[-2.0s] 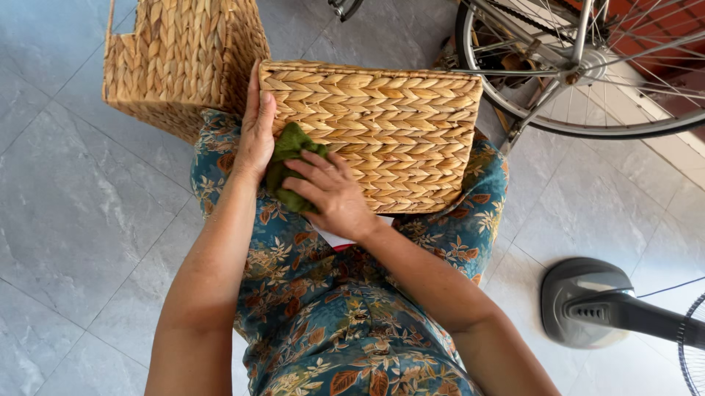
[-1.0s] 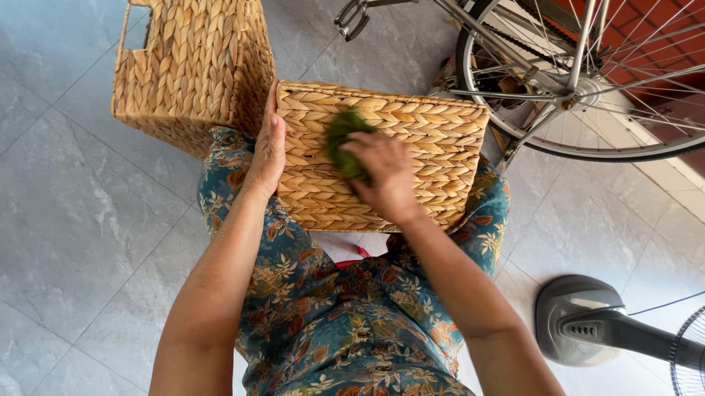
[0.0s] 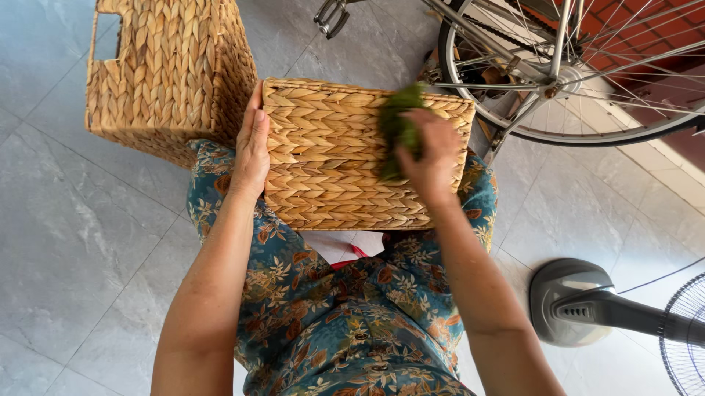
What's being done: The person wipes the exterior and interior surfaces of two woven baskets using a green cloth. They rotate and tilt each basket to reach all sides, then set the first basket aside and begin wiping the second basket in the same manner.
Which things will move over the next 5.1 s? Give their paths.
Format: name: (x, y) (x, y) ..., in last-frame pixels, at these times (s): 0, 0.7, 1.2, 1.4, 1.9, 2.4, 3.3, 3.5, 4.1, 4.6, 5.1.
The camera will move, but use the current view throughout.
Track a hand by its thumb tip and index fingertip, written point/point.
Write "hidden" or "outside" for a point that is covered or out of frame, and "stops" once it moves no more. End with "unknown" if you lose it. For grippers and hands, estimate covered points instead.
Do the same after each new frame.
green cloth: (399, 130) (291, 121) (425, 124) (306, 127) (390, 141) (367, 141) (330, 170) (276, 193) (378, 194) (329, 203) (375, 200)
right hand: (403, 144)/(409, 115) (297, 159)/(286, 129) (406, 137)/(420, 118) (291, 160)/(295, 130) (395, 160)/(397, 129) (351, 166)/(360, 145) (327, 195)/(328, 175) (276, 227)/(265, 198) (366, 217)/(366, 200) (338, 238)/(324, 209) (364, 221)/(364, 200)

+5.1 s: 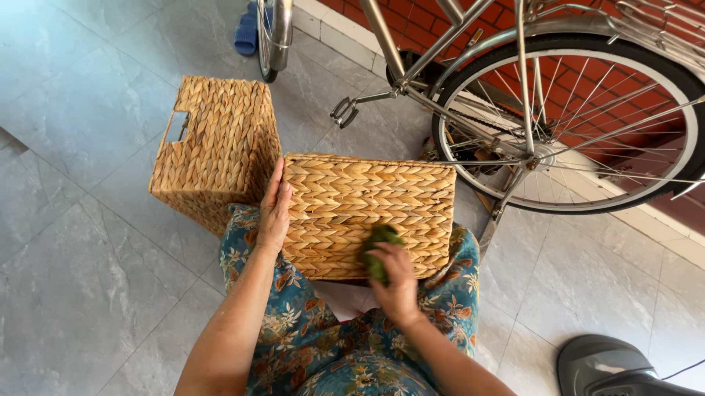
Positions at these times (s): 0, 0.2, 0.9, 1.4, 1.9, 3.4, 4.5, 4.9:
woven rectangular basket: (367, 217) (366, 216) (365, 210) (364, 210) (364, 204) (374, 201) stops
green cloth: (380, 251) (295, 266) (378, 233) (427, 218) (420, 193) (311, 163) (316, 215) (415, 223)
right hand: (371, 271)/(370, 250) (303, 303)/(288, 276) (365, 255)/(367, 236) (426, 228)/(431, 206) (401, 223)/(424, 187) (313, 192)/(303, 169) (337, 248)/(319, 230) (418, 256)/(410, 240)

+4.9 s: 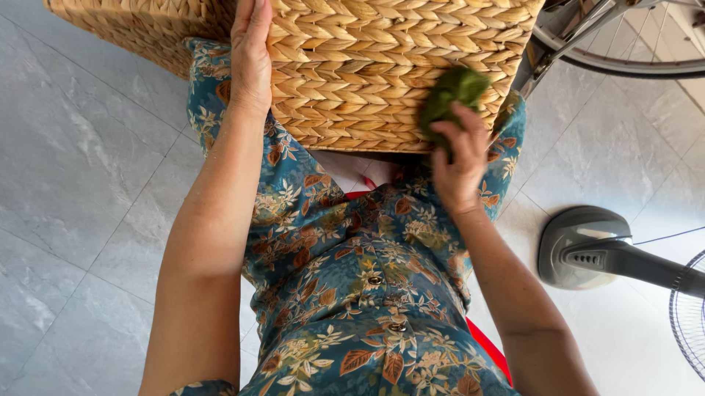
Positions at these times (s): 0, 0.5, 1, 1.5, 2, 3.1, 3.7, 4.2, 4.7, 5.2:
woven rectangular basket: (397, 57) (396, 58) (395, 60) (392, 59) (393, 54) (386, 60) (387, 58) (384, 60) (383, 56) (383, 65)
green cloth: (449, 102) (299, 130) (404, 122) (384, 106) (379, 65) (379, 14) outside (438, 72) (266, 67) (407, 108)
left hand: (262, 8)/outside (272, 11)/outside (274, 11)/outside (280, 6)/outside (269, 6)/outside (265, 11)/outside (245, 16)/outside (249, 17)/outside (204, 5)/outside (230, 17)/outside
right hand: (444, 147)/(438, 127) (326, 170)/(301, 160) (411, 160)/(398, 145) (403, 150)/(386, 130) (370, 117)/(356, 95) (389, 61)/(371, 25) (303, 58)/(269, 19) (444, 103)/(431, 64) (291, 123)/(258, 99) (401, 152)/(389, 121)

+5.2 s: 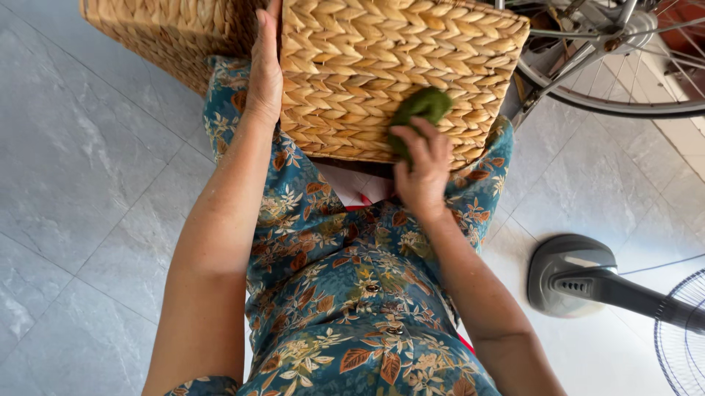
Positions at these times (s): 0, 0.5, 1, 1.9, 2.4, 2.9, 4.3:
woven rectangular basket: (394, 79) (403, 79) (403, 79) (403, 79) (403, 79) (403, 79) (394, 112)
green cloth: (416, 119) (345, 102) (350, 103) (343, 113) (349, 112) (352, 119) (490, 146)
left hand: (259, 25)/outside (375, 164)/(388, 121) (433, 263)/(463, 209) (423, 283)/(458, 209) outside outside (317, 89)/(303, 56)
right hand: (408, 161)/(399, 130) (334, 154)/(337, 131) (355, 151)/(336, 128) (350, 154)/(333, 132) (352, 159)/(335, 136) (363, 166)/(342, 141) (530, 95)/(527, 77)

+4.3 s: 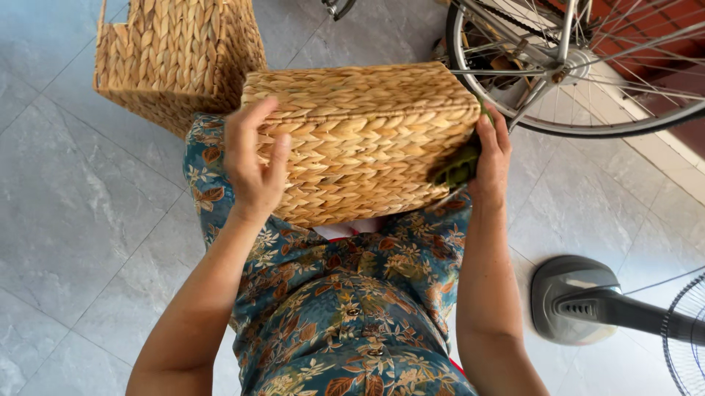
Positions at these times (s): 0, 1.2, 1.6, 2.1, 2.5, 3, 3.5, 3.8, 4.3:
woven rectangular basket: (358, 143) (351, 142) (370, 137) (392, 137) (394, 137) (389, 139) (397, 139) (397, 136) (412, 127)
green cloth: (458, 165) (473, 188) (486, 209) (429, 176) (357, 176) (330, 173) (419, 167) (340, 176) (405, 170)
left hand: (283, 130)/(269, 103) (272, 146)/(260, 106) (261, 176)/(221, 129) (265, 182)/(242, 149) (267, 191)/(253, 170) (281, 191)/(260, 166) (281, 193)/(266, 170) (282, 194)/(265, 171) (280, 191)/(249, 163)
right hand: (485, 117)/(482, 101) (490, 163)/(480, 155) (495, 184)/(497, 169) (415, 198)/(430, 171) (367, 189)/(367, 170) (323, 194)/(321, 176) (430, 169)/(426, 146) (342, 198)/(333, 178) (408, 164)/(408, 140)

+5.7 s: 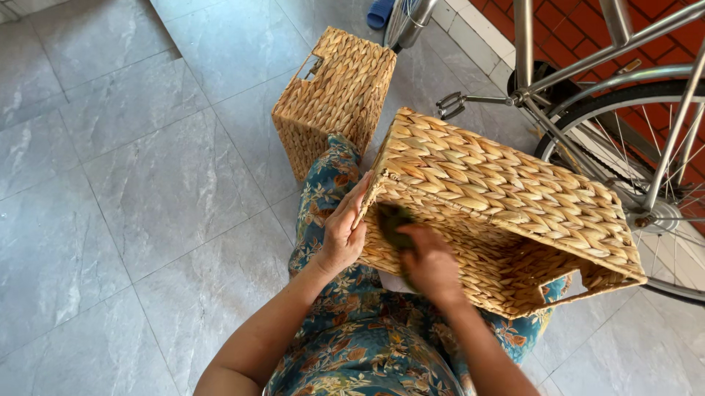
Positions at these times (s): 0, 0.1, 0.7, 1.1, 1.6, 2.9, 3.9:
green cloth: (393, 225) (450, 240) (377, 226) (469, 248) (382, 228) (442, 244) (389, 221)
right hand: (410, 252)/(405, 229) (461, 260)/(461, 237) (385, 248)/(381, 228) (474, 261)/(479, 241) (396, 256)/(391, 234) (441, 272)/(440, 256) (382, 241)/(379, 224)

